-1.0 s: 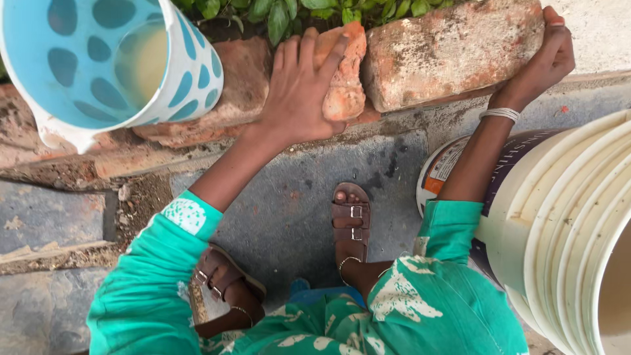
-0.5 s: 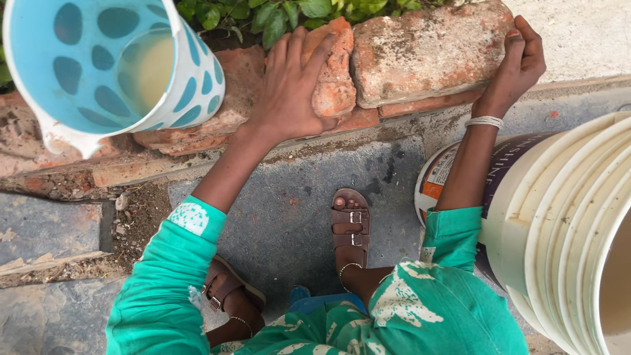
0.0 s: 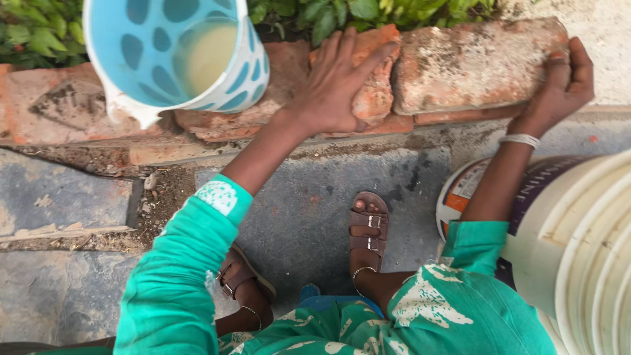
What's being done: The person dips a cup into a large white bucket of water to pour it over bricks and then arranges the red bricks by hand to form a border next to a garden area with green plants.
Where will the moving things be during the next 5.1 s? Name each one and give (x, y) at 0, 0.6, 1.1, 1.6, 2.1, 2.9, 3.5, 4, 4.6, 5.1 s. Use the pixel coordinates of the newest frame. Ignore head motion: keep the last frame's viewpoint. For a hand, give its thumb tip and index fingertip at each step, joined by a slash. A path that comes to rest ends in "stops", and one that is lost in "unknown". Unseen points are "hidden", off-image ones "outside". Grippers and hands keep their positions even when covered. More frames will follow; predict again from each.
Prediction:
small red half brick: (365, 76) (371, 62) (360, 62) (384, 68) (381, 67) (392, 64) (429, 42) (396, 73) (394, 69) (400, 69)
large whitish weathered brick: (479, 66) (474, 73) (481, 80) (479, 83) (478, 82) (476, 84) (484, 86) (476, 79) (454, 75) (454, 78)
left hand: (356, 122)/(390, 45) (366, 119)/(373, 16) (393, 118)/(420, 32) (371, 124)/(390, 21) (366, 121)/(391, 25) (364, 108)/(386, 14) (396, 101)/(328, 8) (357, 139)/(359, 29) (348, 134)/(327, 18) (346, 135)/(323, 16)
right hand: (560, 57)/(574, 40) (586, 70)/(572, 57) (609, 77)/(574, 65) (587, 74)/(571, 48) (591, 72)/(578, 54) (591, 96)/(573, 70) (591, 95)/(573, 68) (575, 86)/(571, 57) (561, 73)/(560, 53) (588, 84)/(555, 74)

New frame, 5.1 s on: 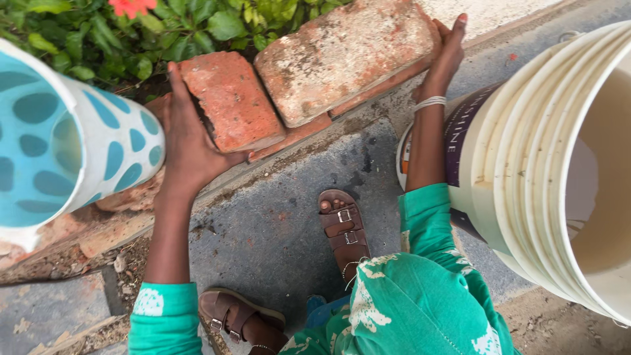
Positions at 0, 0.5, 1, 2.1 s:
small red half brick: (233, 101) (213, 107) (203, 127) (174, 145)
large whitish weathered brick: (347, 59) (351, 59) (348, 47) (276, 126)
left hand: (255, 159)/(167, 64) (260, 158)/(172, 69) (251, 157)/(176, 80) (220, 200)/(213, 176)
right hand: (461, 23)/(436, 21) (455, 21)/(434, 20) (438, 40)/(439, 28) (26, 93)/(27, 70)

